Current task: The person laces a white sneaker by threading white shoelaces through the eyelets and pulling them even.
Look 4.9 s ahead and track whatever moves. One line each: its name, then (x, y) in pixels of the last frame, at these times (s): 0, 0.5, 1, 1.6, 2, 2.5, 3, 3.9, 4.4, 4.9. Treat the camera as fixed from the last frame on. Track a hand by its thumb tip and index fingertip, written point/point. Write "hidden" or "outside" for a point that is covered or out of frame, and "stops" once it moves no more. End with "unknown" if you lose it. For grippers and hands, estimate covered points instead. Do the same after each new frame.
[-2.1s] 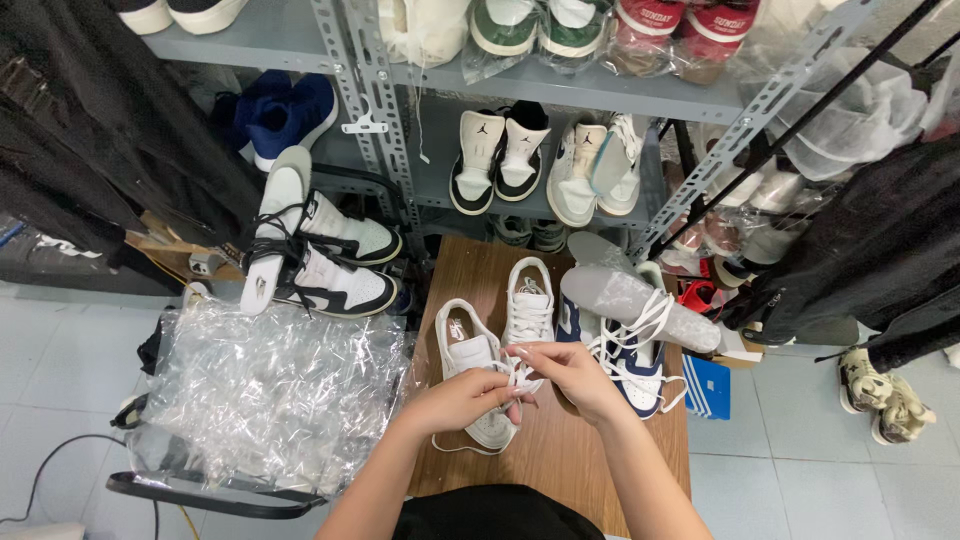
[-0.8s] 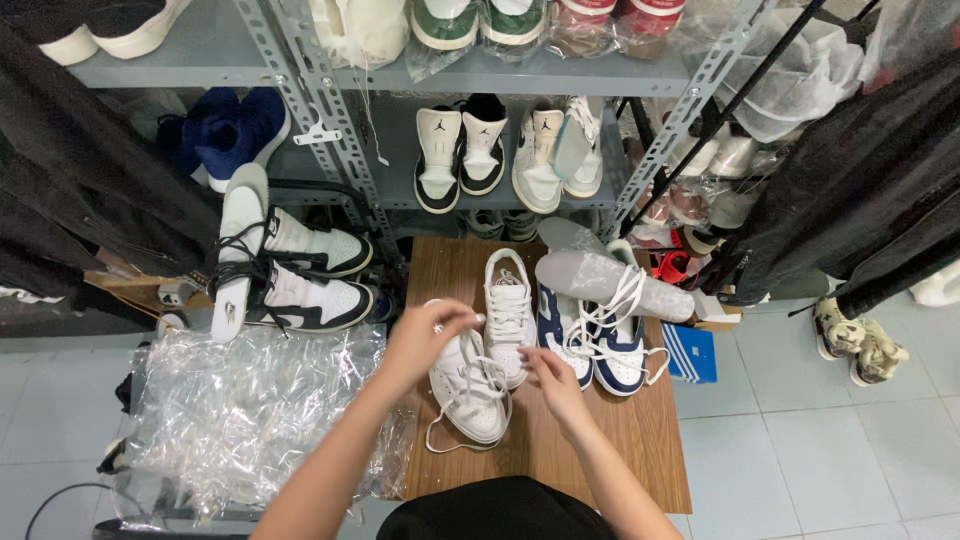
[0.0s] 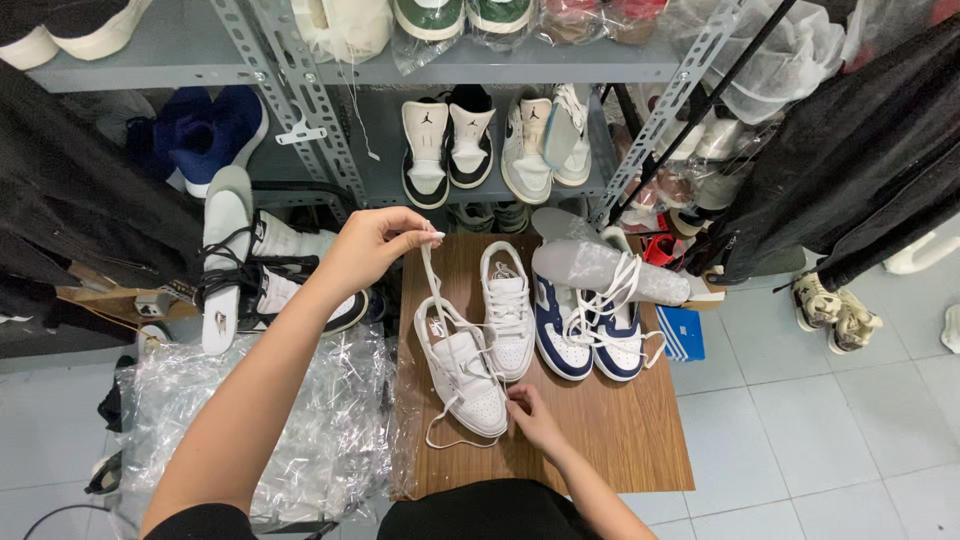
white shoelace: (458, 337) (460, 332) (362, 205) (459, 203) (451, 227) (449, 255) (450, 300) (453, 307) (463, 350) (479, 359)
left hand: (431, 237)/(430, 237) (433, 231)/(431, 224) outside/(243, 4) (453, 32)/(447, 27) (448, 56)/(438, 57) (461, 107)/(462, 90) (461, 379)/(444, 362) (455, 382)/(449, 376) (457, 363)/(461, 345) (472, 377)/(478, 374)
right hand: (508, 403)/(509, 393) (500, 425)/(495, 435) (487, 424)/(491, 430) (481, 411)/(484, 394) (479, 385)/(483, 380) (488, 373)/(491, 355) (484, 377)/(480, 359) (479, 380)/(480, 372) (470, 368)/(459, 368) (488, 372)/(476, 366)

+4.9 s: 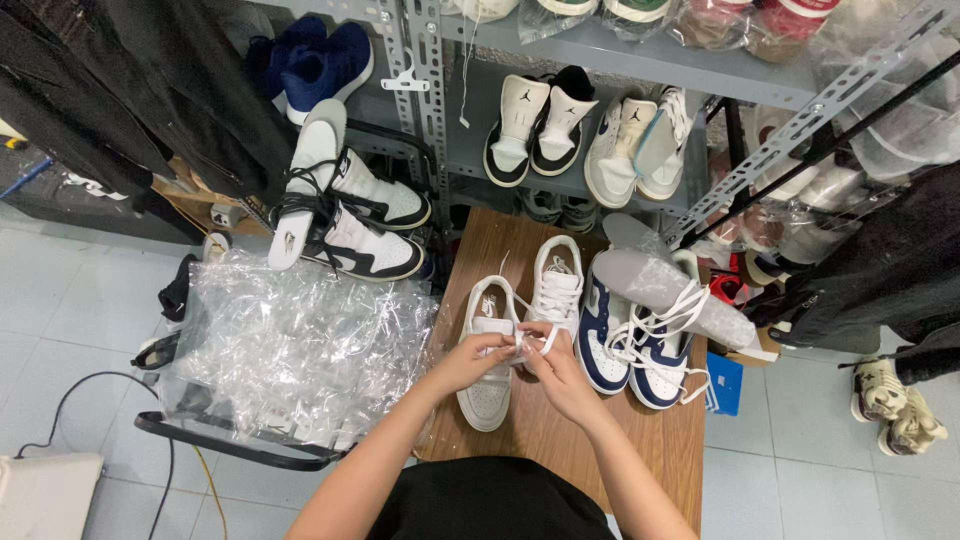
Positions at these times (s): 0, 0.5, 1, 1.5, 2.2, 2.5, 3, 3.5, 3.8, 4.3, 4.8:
white shoelace: (521, 337) (490, 360) (488, 366) (492, 368) (496, 361) (514, 360) (490, 368) (461, 368) (461, 371) (476, 375) (451, 368)
left hand: (508, 354)/(514, 353) (370, 309)/(384, 311) (366, 312)/(348, 289) (479, 365)/(459, 362) (472, 347)/(459, 333) (531, 360)/(540, 373) (429, 353)/(429, 370) (389, 351)/(381, 369) (380, 353)/(377, 368) (491, 370)/(496, 361) (501, 378)/(501, 370)
right hand: (529, 350)/(517, 342) (632, 339)/(605, 337) (581, 366)/(591, 348) (510, 377)/(519, 372) (527, 359)/(533, 355) (579, 362)/(577, 350) (573, 385)/(563, 381) (536, 384)/(535, 377) (534, 380)/(529, 372) (524, 380)/(529, 371) (523, 377)/(528, 369)

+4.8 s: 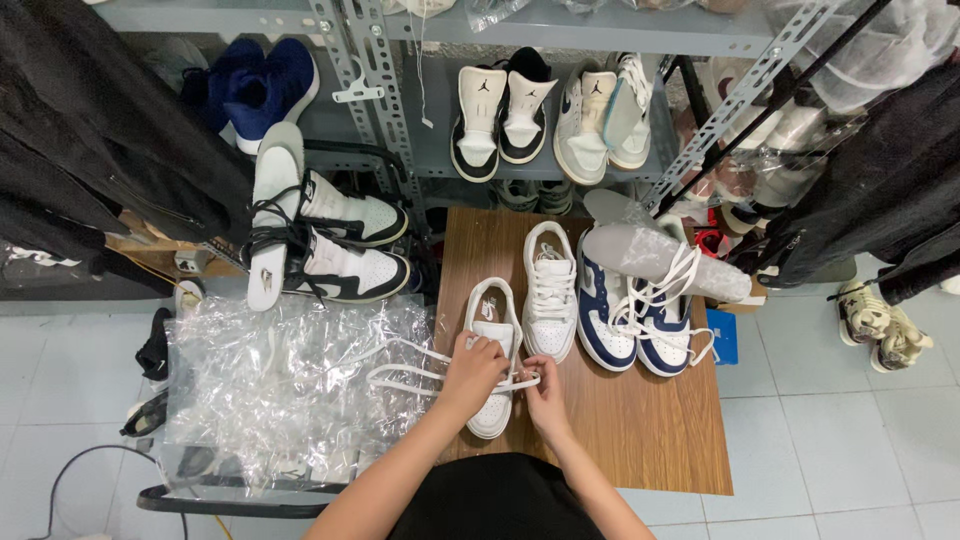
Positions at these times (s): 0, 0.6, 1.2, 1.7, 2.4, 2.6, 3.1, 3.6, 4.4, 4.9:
white shoelace: (450, 378) (449, 378) (484, 376) (390, 331) (377, 317) (385, 325) (398, 334) (458, 356) (472, 362) (469, 361)
left hand: (502, 378)/(501, 371) (499, 369)/(497, 368) (478, 364)/(487, 357) (198, 267)/(189, 279) (160, 238)/(152, 247) (204, 246)/(199, 249) (242, 271)/(256, 266) (440, 368)/(429, 335) (454, 369)/(446, 360) (457, 366)/(449, 352)

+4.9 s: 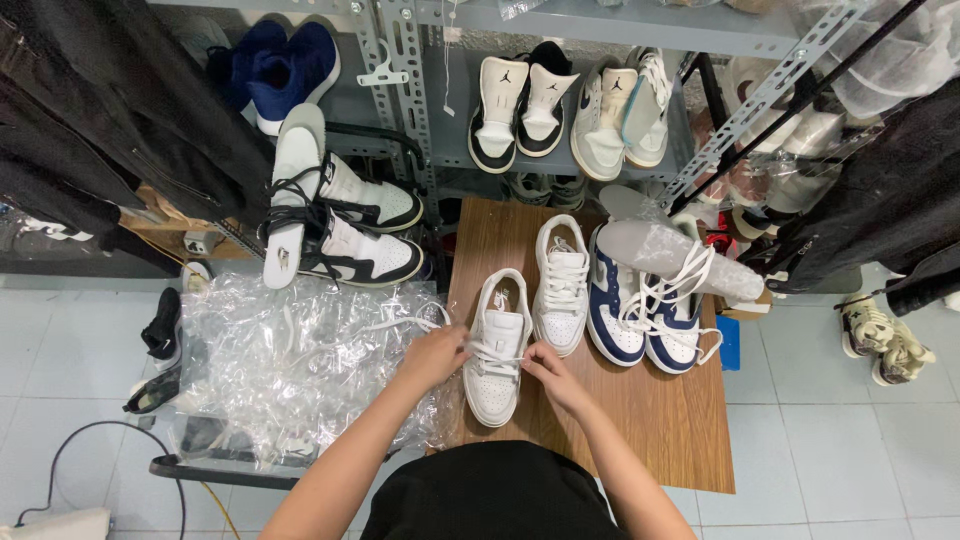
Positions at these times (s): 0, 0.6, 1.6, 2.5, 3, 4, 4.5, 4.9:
white shoelace: (480, 351) (480, 347) (481, 344) (456, 335) (446, 328) (467, 336) (509, 354) (507, 355)
left hand: (468, 356)/(461, 341) (473, 340)/(466, 335) (470, 346)/(461, 306) (514, 433)/(483, 342) (516, 424)/(488, 333) (520, 384)/(515, 348) (515, 360)/(504, 360) (502, 346)/(499, 341)
right hand: (523, 363)/(524, 364) (515, 371)/(522, 372) (525, 378)/(527, 363) (521, 370)/(525, 366) (540, 336)/(538, 335) (530, 352)/(529, 355) (527, 361)/(531, 358) (527, 361)/(528, 359)

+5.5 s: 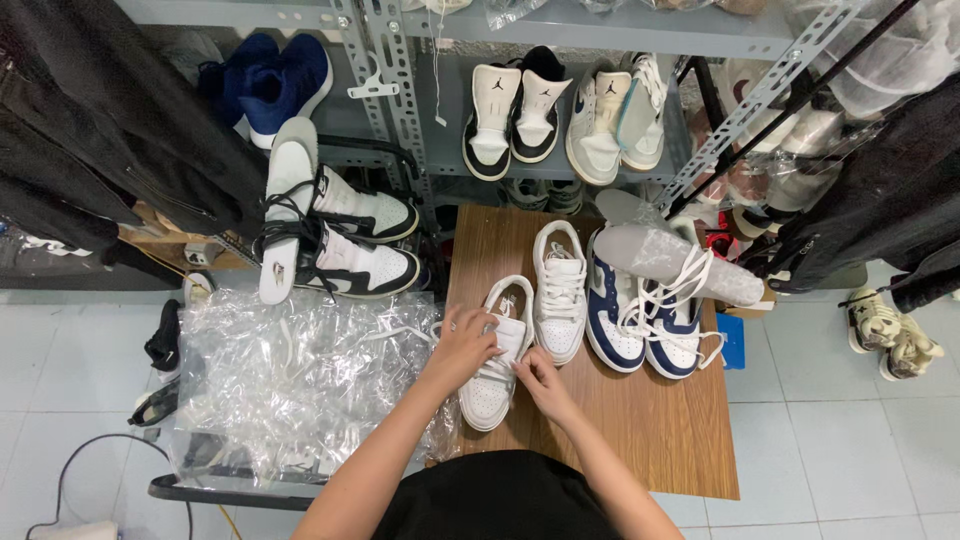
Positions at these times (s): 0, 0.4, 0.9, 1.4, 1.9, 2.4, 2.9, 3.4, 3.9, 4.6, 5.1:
white shoelace: (495, 364) (489, 361) (504, 346) (547, 360) (490, 362) (430, 348) (461, 389) (436, 373) (456, 368) stops
left hand: (499, 354)/(489, 348) (491, 321)/(486, 320) (524, 335)/(514, 348) (476, 379)/(474, 346) (399, 325)/(401, 307) (292, 305)/(289, 268) (461, 361)/(465, 339) (465, 365)/(461, 351) (468, 359)/(463, 355) (477, 361)/(460, 353) (479, 363)/(459, 359)
right hand: (514, 366)/(524, 375) (511, 364)/(522, 370) (512, 365)/(526, 342) (738, 335)/(717, 328) (491, 425)/(523, 378) (503, 382)/(511, 383) (456, 399)/(457, 408) (403, 392)/(382, 373) (504, 373)/(502, 366) (501, 380)/(508, 375) (500, 368)/(499, 359)

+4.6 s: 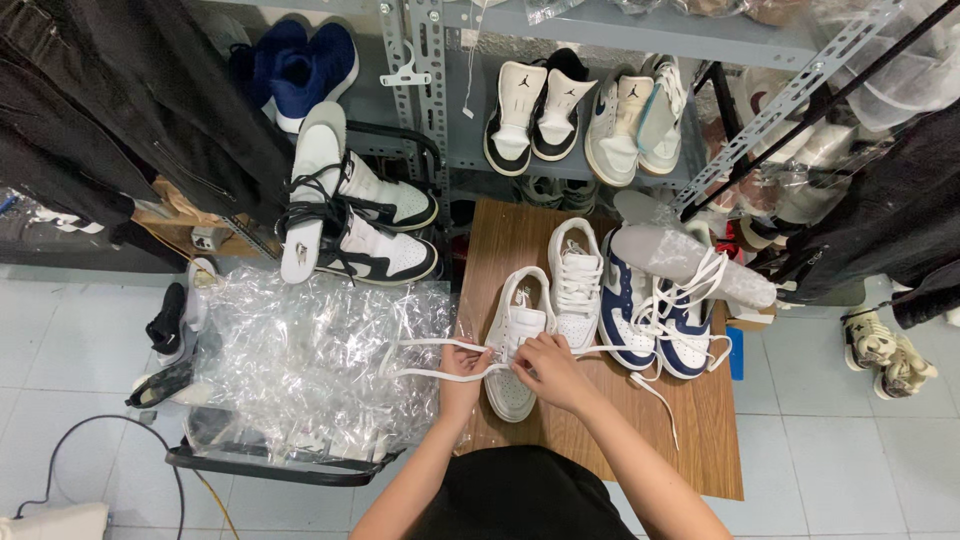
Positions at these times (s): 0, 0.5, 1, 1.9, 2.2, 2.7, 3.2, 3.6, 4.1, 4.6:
white shoelace: (473, 360) (471, 360) (474, 361) (472, 360) (472, 358) (477, 365) (498, 370) (576, 347) (570, 353) (543, 357)
left hand: (489, 352)/(473, 344) (492, 354)/(472, 350) (490, 356)/(474, 350) (495, 354)/(481, 351) (497, 351)/(488, 348) (505, 354)/(486, 342) (506, 359)/(488, 342) (505, 356)/(488, 342) (498, 367)/(497, 352) (505, 368)/(500, 344)
right hand: (516, 369)/(522, 366) (512, 360)/(512, 350) (512, 359)/(512, 352) (511, 362)/(511, 351) (511, 362)/(511, 353) (515, 357)/(514, 354) (531, 357)/(533, 353) (728, 336)/(729, 335) (738, 349)/(736, 347) (570, 355)/(565, 342)

